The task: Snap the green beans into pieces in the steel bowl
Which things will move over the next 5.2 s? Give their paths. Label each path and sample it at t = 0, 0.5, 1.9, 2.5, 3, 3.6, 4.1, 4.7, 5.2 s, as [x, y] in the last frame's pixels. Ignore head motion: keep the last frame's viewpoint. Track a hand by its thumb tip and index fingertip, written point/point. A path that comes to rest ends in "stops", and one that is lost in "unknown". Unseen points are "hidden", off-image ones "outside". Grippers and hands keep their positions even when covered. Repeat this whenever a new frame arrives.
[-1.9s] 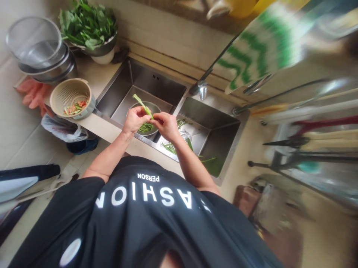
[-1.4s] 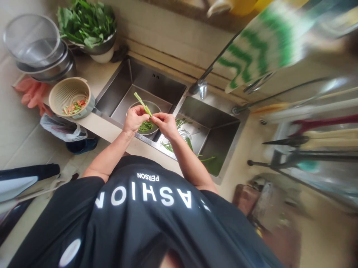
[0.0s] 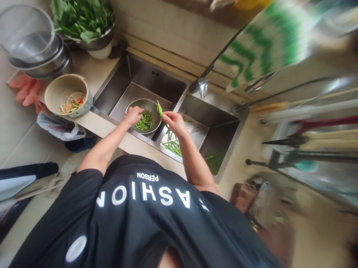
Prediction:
green bean: [160, 110] [153, 113] [150, 115] [154, 111] [153, 110] [160, 110] [158, 111] [162, 110] [154, 108]
left hand: [140, 113]/[144, 112] [155, 111]/[151, 110] [154, 119]/[155, 117] [153, 116]/[151, 113] [153, 112]/[148, 109] [146, 111]/[149, 104] [157, 115]/[154, 117] [144, 110]/[146, 109] [156, 111]/[154, 108]
right hand: [160, 116]/[160, 119] [155, 117]/[153, 117] [153, 109]/[154, 115] [150, 118]/[153, 120] [153, 114]/[154, 117] [163, 112]/[161, 115] [155, 111]/[159, 119] [161, 107]/[159, 111] [155, 113]/[155, 113]

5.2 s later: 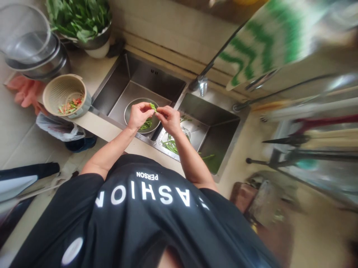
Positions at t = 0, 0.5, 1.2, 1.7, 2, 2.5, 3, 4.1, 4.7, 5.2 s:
left hand: [155, 111]/[153, 108] [154, 112]/[152, 109] [155, 117]/[154, 111] [155, 118]/[153, 114] [155, 120]/[154, 117] [155, 118]/[152, 114] [154, 120]/[153, 116] [153, 120]/[150, 116] [155, 120]/[151, 115] [152, 120]/[151, 118]
right hand: [154, 113]/[154, 113] [153, 113]/[153, 115] [156, 116]/[154, 118] [155, 119]/[154, 121] [156, 119]/[157, 124] [157, 116]/[158, 121] [156, 119]/[156, 121] [153, 117]/[154, 117] stops

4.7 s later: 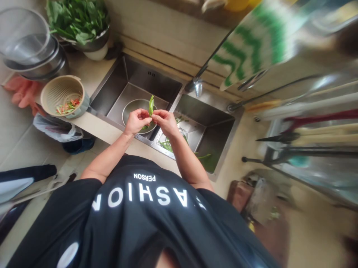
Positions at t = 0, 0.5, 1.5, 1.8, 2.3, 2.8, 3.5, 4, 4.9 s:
green bean: [151, 108] [151, 110] [152, 109] [151, 107] [148, 108] [151, 102] [152, 110] [152, 109] [145, 112]
left hand: [152, 119]/[148, 115] [149, 119]/[148, 117] [146, 110]/[149, 108] [148, 112]/[149, 113] [143, 106]/[143, 108] [135, 112]/[136, 113] [150, 113]/[150, 115] [146, 112]/[148, 113] [145, 109]/[143, 112]
right hand: [151, 116]/[151, 116] [150, 117]/[151, 118] [154, 115]/[153, 118] [152, 114]/[151, 118] [150, 107]/[148, 112] [151, 110]/[147, 110] [153, 115]/[150, 115] [152, 111]/[152, 113] [145, 108]/[149, 111]

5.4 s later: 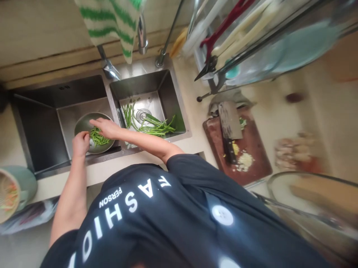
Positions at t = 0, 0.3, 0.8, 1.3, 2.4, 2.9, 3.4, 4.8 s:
green bean: hidden hidden hidden hidden [90, 156] [78, 158] [87, 160] [88, 152]
left hand: [87, 135]/[90, 136] [97, 136]/[97, 139] [95, 136]/[94, 134] [87, 139]/[88, 137] [80, 155]/[80, 152] [78, 161]/[78, 159] [83, 164]/[81, 158] [90, 155]/[85, 152]
right hand: [101, 128]/[91, 120] [142, 106]/[138, 107] [126, 117]/[130, 114] unknown

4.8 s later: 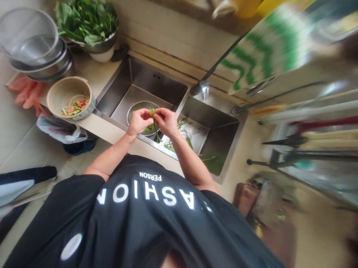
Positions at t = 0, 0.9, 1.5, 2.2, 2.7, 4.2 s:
left hand: [154, 120]/[152, 116] [152, 119]/[150, 115] [152, 121]/[151, 116] [158, 121]/[153, 117] [139, 110]/[134, 110] [154, 119]/[152, 122]
right hand: [153, 114]/[152, 115] [153, 120]/[151, 122] [153, 120]/[152, 121] [156, 115]/[155, 118] [178, 105]/[180, 110] [156, 119]/[155, 124]

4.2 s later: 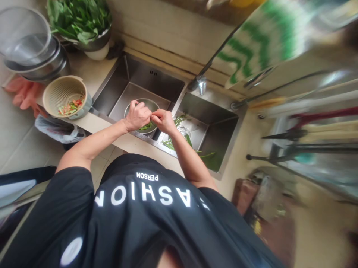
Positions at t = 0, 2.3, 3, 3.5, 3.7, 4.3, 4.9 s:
green bean: [152, 115] [152, 113] [159, 113] [151, 111] [149, 111] stops
left hand: [150, 117]/[148, 119] [150, 110]/[149, 110] [150, 109]/[147, 109] [157, 117]/[152, 114] [155, 114]/[150, 113] [152, 115]/[150, 113] [150, 115]/[149, 113]

